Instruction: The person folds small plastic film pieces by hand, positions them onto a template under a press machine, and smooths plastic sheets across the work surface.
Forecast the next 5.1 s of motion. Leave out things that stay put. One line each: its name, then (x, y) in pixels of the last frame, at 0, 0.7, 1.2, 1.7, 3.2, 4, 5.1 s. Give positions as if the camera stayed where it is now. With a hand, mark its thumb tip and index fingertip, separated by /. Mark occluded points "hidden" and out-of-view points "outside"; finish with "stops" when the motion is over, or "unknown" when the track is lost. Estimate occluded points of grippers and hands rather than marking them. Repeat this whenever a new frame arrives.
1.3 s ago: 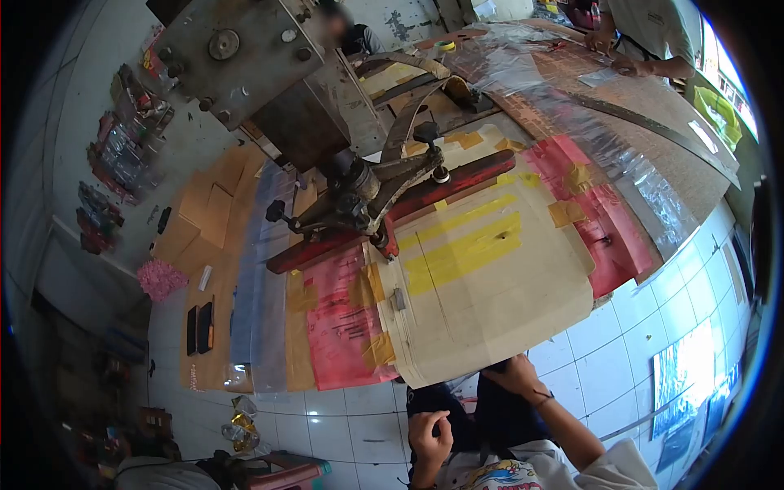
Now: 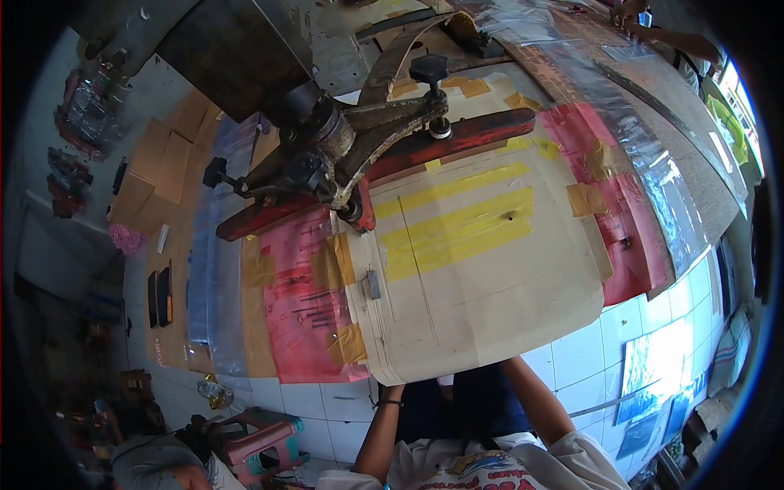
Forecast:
clear plastic film sheet: hidden hidden hidden hidden (444, 390) (417, 459) (431, 427)
right hand: (462, 327)/(468, 309) (465, 327)/(470, 310) (467, 325)/(470, 309) (511, 376)/(507, 365) (443, 371)/(437, 325) (481, 432)/(465, 359) (490, 394)/(494, 337)

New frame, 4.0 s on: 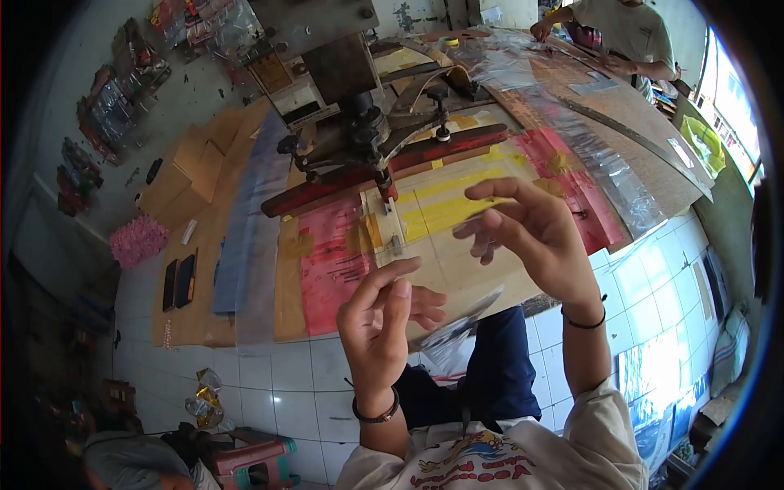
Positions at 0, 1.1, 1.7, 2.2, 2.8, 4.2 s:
clear plastic film sheet: (451, 284) (455, 280) (476, 284) (571, 207) (447, 298) (459, 322)
left hand: (400, 282)/(415, 260) (413, 244)/(423, 238) (533, 32)/(539, 42) unknown
right hand: (484, 221)/(468, 194) (488, 248)/(483, 214) (456, 379)/(451, 373) (563, 349)/(562, 347) (595, 316)/(595, 303) (466, 301)/(459, 277)

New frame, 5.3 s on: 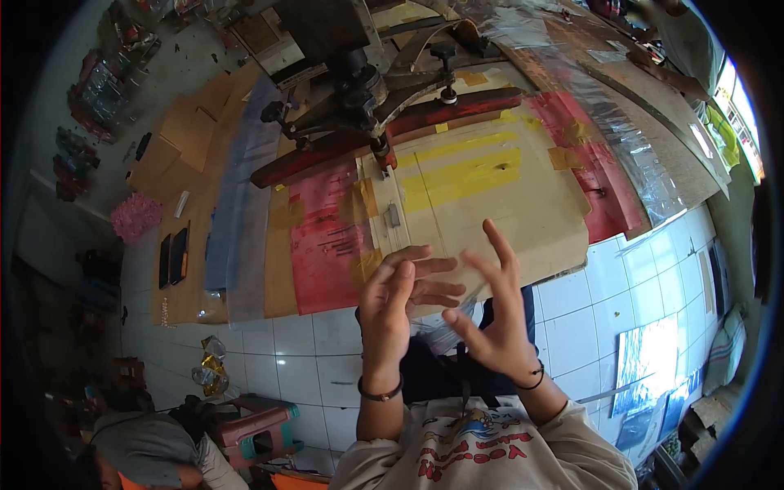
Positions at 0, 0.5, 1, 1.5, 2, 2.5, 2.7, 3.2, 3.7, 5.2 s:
clear plastic film sheet: (441, 306) (458, 299) (447, 255) (444, 235) (439, 222) (439, 218) (443, 221) (450, 232) (449, 229) (445, 217)
left hand: (407, 261)/(428, 243) (458, 289)/(416, 239) (438, 263)/(429, 242) (450, 249)/(430, 215) (438, 243)/(418, 207) (433, 233)/(417, 200) (434, 233)/(418, 199) (430, 229)/(419, 198) stops
right hand: (447, 307)/(464, 240) (473, 243)/(494, 188) (443, 223)/(431, 197) (434, 197)/(423, 171) (437, 183)/(428, 172) (440, 197)/(428, 170) stops

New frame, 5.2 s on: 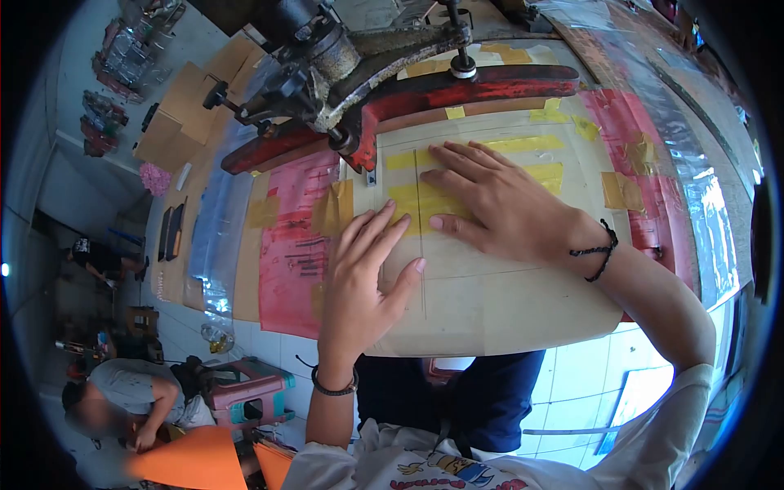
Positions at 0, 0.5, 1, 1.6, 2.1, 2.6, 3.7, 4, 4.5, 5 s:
clear plastic film sheet: (435, 251) (435, 248) (438, 249) (433, 263) (425, 261) (425, 269) (428, 262) stops
left hand: (418, 263)/(404, 221) (423, 276)/(411, 234) (417, 273)/(407, 230) (414, 254)/(406, 212) (405, 182)/(405, 143) (407, 174)/(400, 136) (404, 225)/(396, 172) (403, 226)/(396, 174) (396, 227)/(392, 177) unknown
right hand: (437, 223)/(431, 174) (425, 200)/(423, 152) (424, 188)/(431, 140) (430, 211)/(436, 183) (439, 229)/(434, 190) (439, 237)/(437, 177) (437, 214)/(439, 170) (440, 218)/(441, 181) (443, 217)/(452, 198) (449, 207)/(457, 197)

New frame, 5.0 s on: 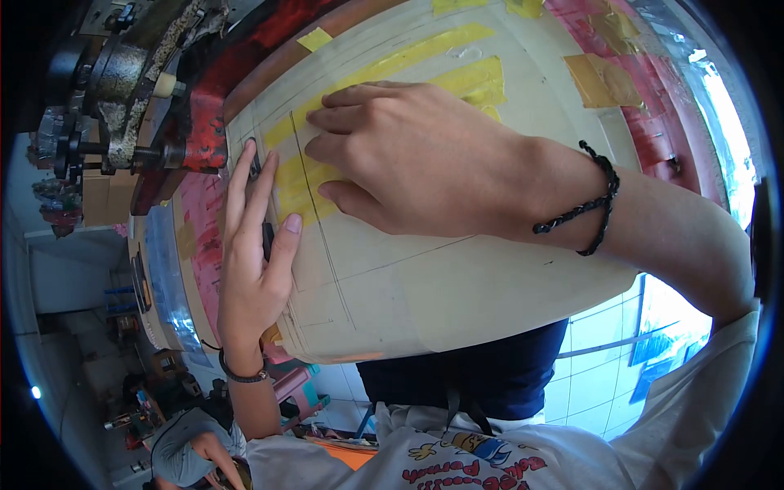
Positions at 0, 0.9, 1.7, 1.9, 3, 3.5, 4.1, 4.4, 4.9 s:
clear plastic film sheet: (343, 251) (338, 247) (319, 253) (323, 255) (334, 252) stops
right hand: (341, 172)/(356, 151) (340, 188)/(332, 157) (352, 156)/(345, 155) (360, 155)/(350, 158) (364, 240)/(366, 234) (372, 267)/(374, 247) (373, 266)/(378, 247) (373, 268)/(382, 248) (378, 271)/(387, 251)

